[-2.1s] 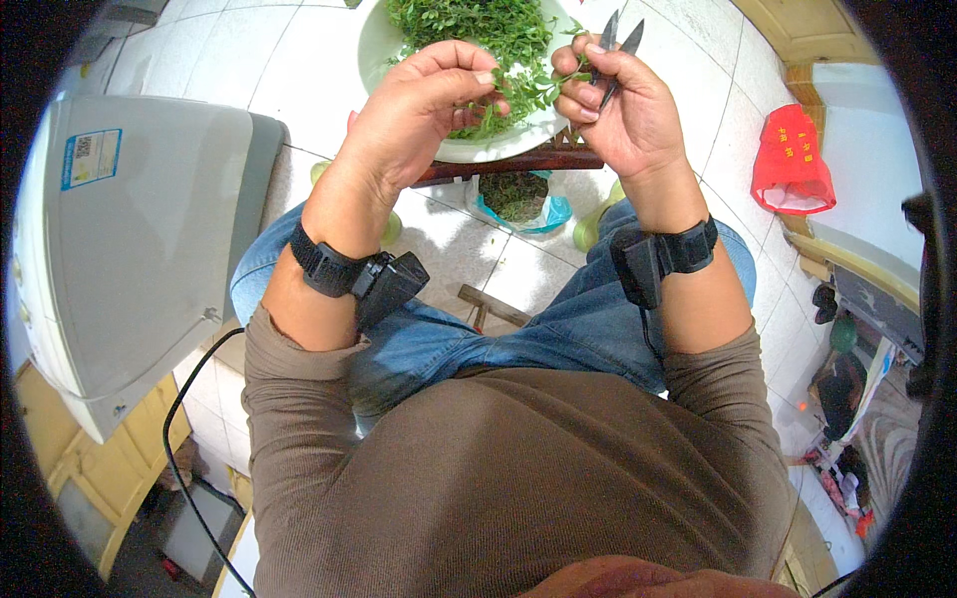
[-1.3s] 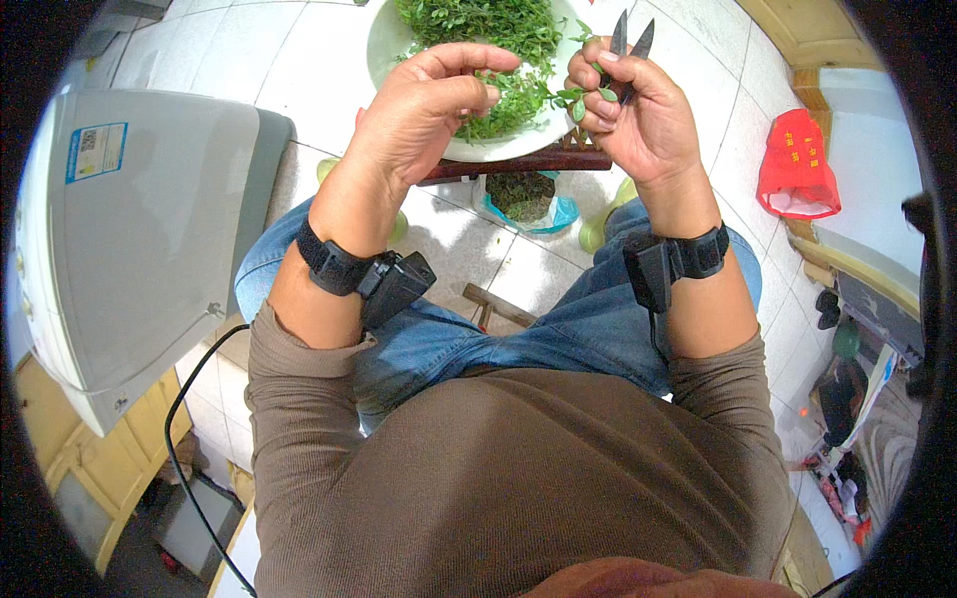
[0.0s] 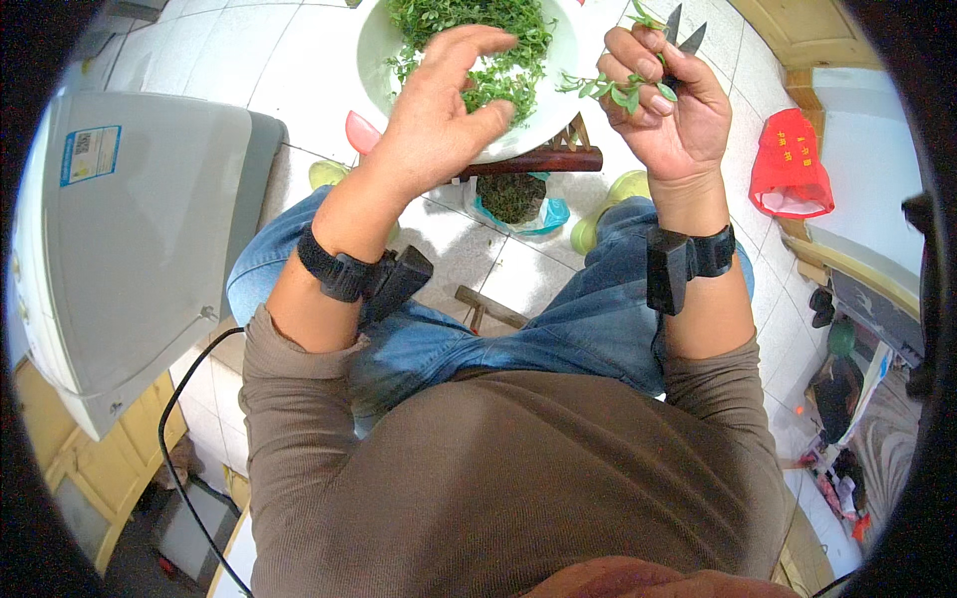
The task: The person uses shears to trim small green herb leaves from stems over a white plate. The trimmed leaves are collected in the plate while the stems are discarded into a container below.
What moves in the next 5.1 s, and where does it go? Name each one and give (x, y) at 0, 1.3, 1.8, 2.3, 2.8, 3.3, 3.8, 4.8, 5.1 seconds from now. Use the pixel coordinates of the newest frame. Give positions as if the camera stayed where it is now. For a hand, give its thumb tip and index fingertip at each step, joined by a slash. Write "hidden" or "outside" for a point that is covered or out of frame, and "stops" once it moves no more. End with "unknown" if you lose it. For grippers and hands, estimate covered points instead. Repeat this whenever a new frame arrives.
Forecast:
small black shears: (676, 51) (654, 47) (642, 50) (582, 84) (571, 95) (577, 54) (565, 84) (556, 113) (546, 103)
leafy green herb sprig: (616, 88) (588, 86) (581, 93) (530, 94) (511, 89) (453, 50) (463, 67) (459, 62) (466, 68)
left hand: (502, 105)/(509, 46) (481, 52)/(542, 81) (486, 57)/(542, 83) (512, 83)/(529, 102) (518, 94)/(523, 86) (428, 45)/(442, 41) (445, 52)/(463, 55) (462, 53)/(476, 53) (469, 60)/(482, 57)
right hand: (676, 50)/(664, 52) (644, 47)/(627, 44) (625, 49)/(608, 39) (540, 104)/(531, 90) (536, 113)/(529, 83) (584, 60)/(556, 49) (578, 103)/(555, 89) (568, 115)/(550, 128) (559, 105)/(539, 122)

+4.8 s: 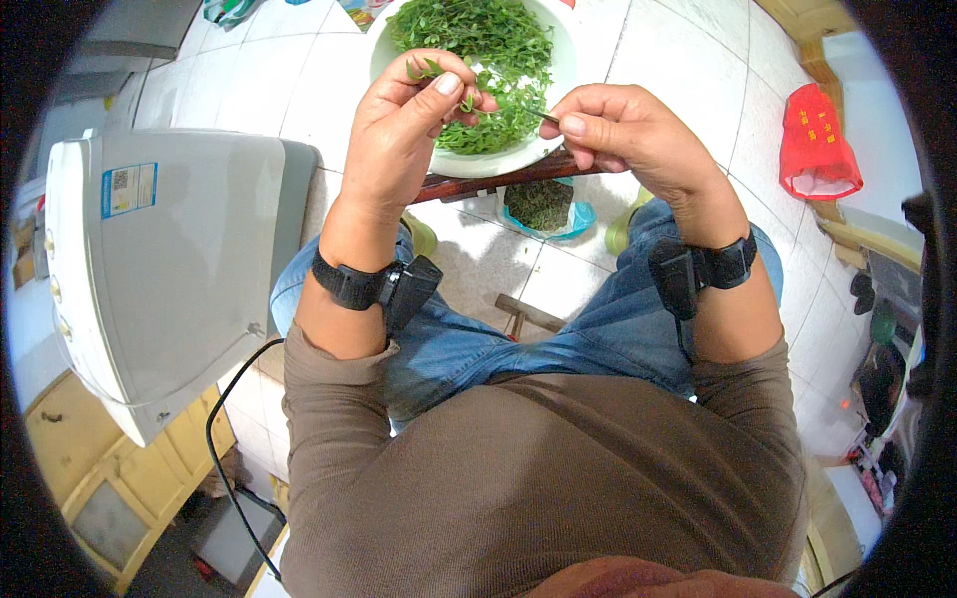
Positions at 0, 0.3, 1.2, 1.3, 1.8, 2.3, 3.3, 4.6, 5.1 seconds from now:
small black shears: (553, 121) (543, 113) (600, 51) (618, 41) (668, 41) (680, 41) (627, 50) (558, 80) (524, 92)
leafy green herb sprig: (453, 87) (461, 91) (471, 92) (479, 84) hidden hidden hidden hidden hidden
leafy green herb sprig: hidden hidden hidden hidden hidden hidden hidden (442, 83) (478, 89)
left hand: (454, 78)/(468, 76) (461, 83)/(475, 79) (483, 93)/(491, 74) (498, 101)/(500, 76) (504, 11)/(506, 11) outside (423, 114)/(421, 98) (400, 65)/(412, 67) (435, 62)/(446, 61)
right hand: (564, 122)/(551, 136) (555, 113)/(541, 132) (590, 62)/(568, 63) (606, 49)/(582, 52) (657, 27)/(623, 27) (668, 25)/(640, 27) (608, 42)/(582, 36) (521, 105)/(513, 87) (485, 126)/(493, 107)

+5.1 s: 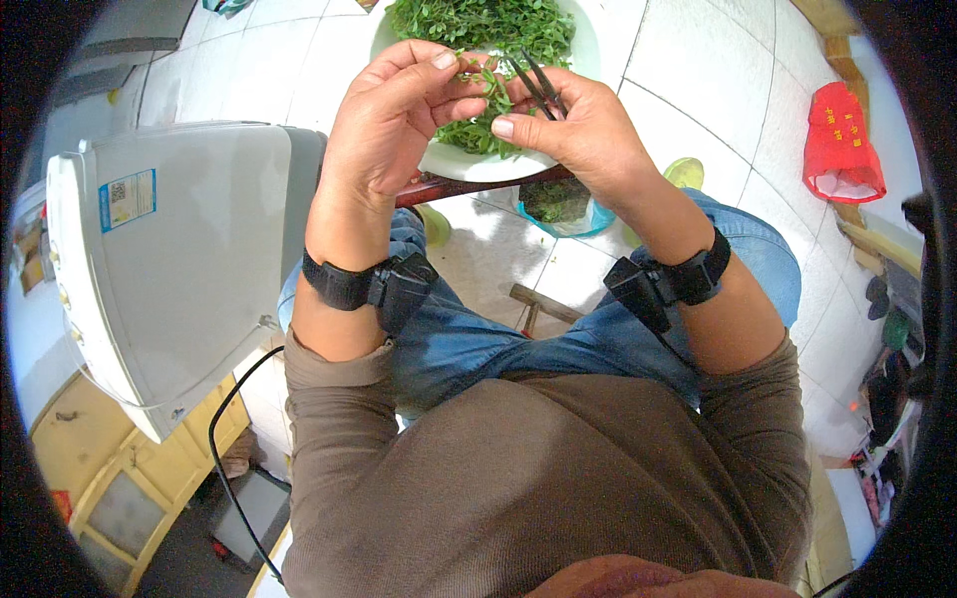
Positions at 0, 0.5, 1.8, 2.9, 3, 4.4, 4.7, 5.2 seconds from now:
small black shears: (543, 90) (576, 80) (579, 80) (550, 120) (548, 119) (546, 123) (543, 115) (538, 109)
leafy green herb sprig: (490, 87) (511, 91) (515, 89) (507, 81) (507, 81) (515, 79) stops
left hand: (440, 59)/(453, 56) (519, 111)/(511, 90) (526, 113)/(508, 95) (487, 94)/(469, 85) (488, 94)/(470, 85) (492, 93)/(470, 89) (497, 97)/(475, 91) (496, 100)/(476, 93)
right hand: (499, 129)/(508, 105) (537, 86)/(551, 81) (540, 91)/(539, 78) (545, 91)/(523, 122) (546, 91)/(523, 121) (540, 96)/(524, 127) stops

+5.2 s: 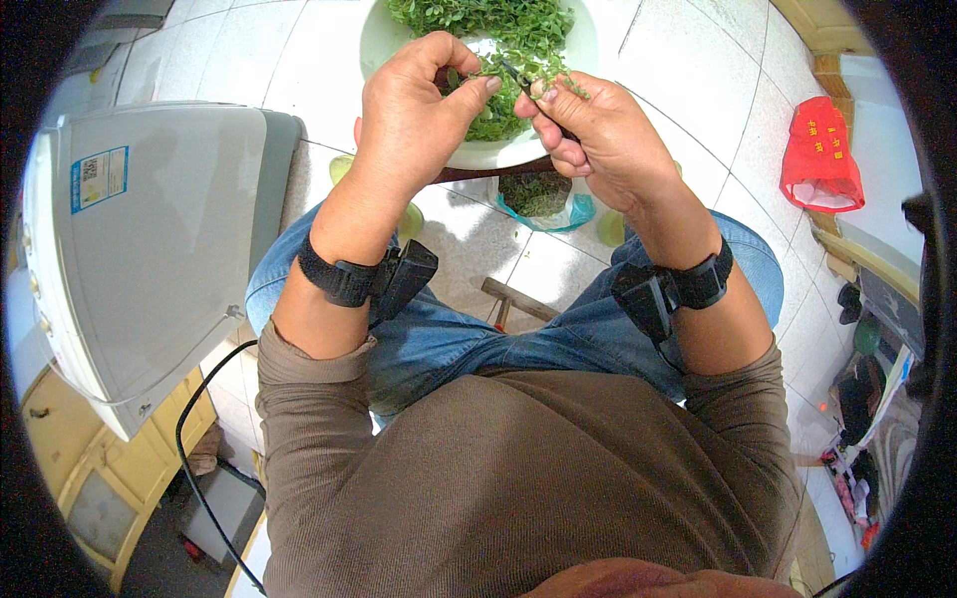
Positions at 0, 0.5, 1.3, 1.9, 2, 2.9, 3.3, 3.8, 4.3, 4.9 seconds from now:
small black shears: (534, 97) (573, 59) (605, 66) (606, 68) (603, 68) (580, 74) (562, 75) (575, 74) (587, 75) (601, 89)
leafy green herb sprig: (516, 72) (512, 95) (520, 91) (515, 92) (515, 95) (526, 86) (529, 82) (541, 83) (555, 84) (576, 97)
left hand: (491, 85)/(470, 77) (518, 102)/(505, 93) (458, 66)/(500, 51) (446, 41)/(471, 54) (441, 40)/(467, 52) (450, 38)/(478, 37) (472, 44)/(507, 46) (430, 34)/(463, 28) (434, 25)/(468, 22) outside
right hand: (539, 87)/(522, 108) (532, 77)/(532, 71) (580, 58)/(565, 63) (576, 61)/(571, 62) (572, 61)/(564, 65) (526, 101)/(545, 78) (505, 106)/(524, 61) (516, 105)/(538, 69) (527, 105)/(548, 65) (543, 116)/(564, 76)

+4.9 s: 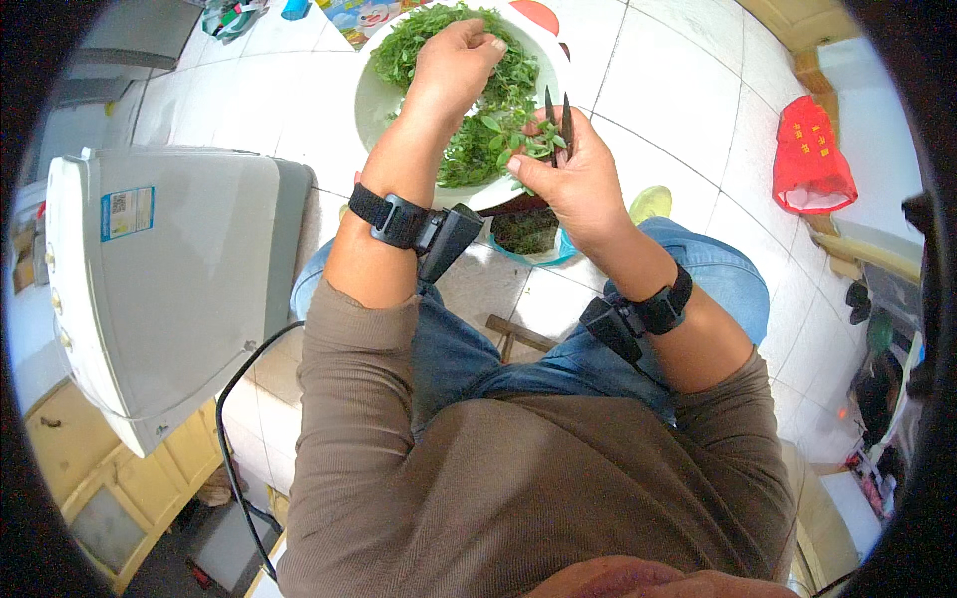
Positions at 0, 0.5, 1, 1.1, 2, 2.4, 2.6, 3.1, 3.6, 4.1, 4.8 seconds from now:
small black shears: (559, 129) (564, 120) (562, 109) (566, 106) (557, 111) (553, 112) (554, 112) (562, 107) (553, 110) (548, 115) (540, 123)
leafy green herb sprig: (538, 139) (534, 131) (510, 131) (508, 134) (484, 125) (483, 126) (485, 125) (481, 120) (427, 112) (363, 120) (430, 120)
left hand: (499, 35)/(493, 26) (496, 117)/(497, 116) (484, 124)/(484, 129) (467, 117)/(475, 119) (408, 103)/(429, 100) (409, 107)/(429, 105) (412, 107)/(434, 103) (440, 107)/(453, 98) (385, 99)/(412, 88) (332, 104)/(349, 91) (469, 137)/(459, 93)
right hand: (510, 160)/(527, 122) (512, 149)/(532, 114) (531, 121)/(529, 109) (534, 114)/(529, 103) (528, 117)/(522, 110) (529, 120)/(519, 111) (530, 120)/(521, 112) (534, 120)/(530, 111) (524, 128)/(521, 116) (469, 164)/(472, 120) (498, 150)/(497, 149)

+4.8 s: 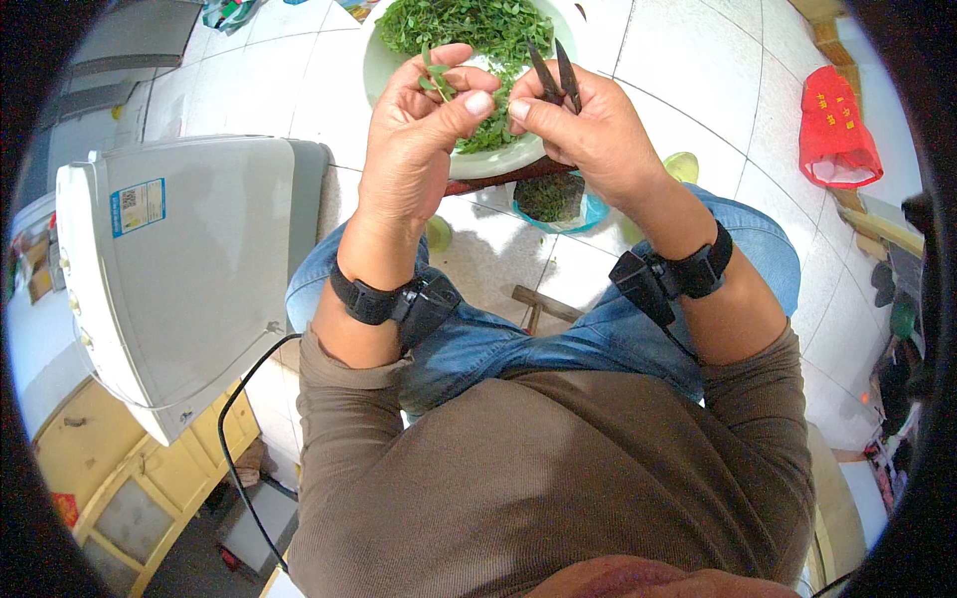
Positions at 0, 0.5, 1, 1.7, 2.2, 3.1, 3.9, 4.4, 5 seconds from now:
small black shears: (558, 81) (572, 106) (572, 137) (565, 143) (562, 151) (574, 109) (571, 80) (549, 145) (547, 147)
leafy green herb sprig: (440, 82) (429, 100) (471, 118) (479, 119) (491, 125) (526, 143) (517, 151) (502, 166) (508, 165)
left hand: (482, 96)/(469, 53) (484, 103)/(466, 66) (515, 132)/(509, 95) (517, 130)/(515, 101) (527, 143)/(527, 111) (553, 161)/(547, 111) (518, 131)/(522, 140) (499, 147)/(509, 160) (506, 148)/(513, 160)
right hand: (514, 109)/(514, 110) (562, 119)/(562, 106) (577, 144)/(588, 136) (569, 148)/(583, 140) (578, 154)/(592, 141) (550, 135)/(538, 120) (568, 104)/(554, 105) (559, 156)/(556, 163) (558, 162)/(556, 168)

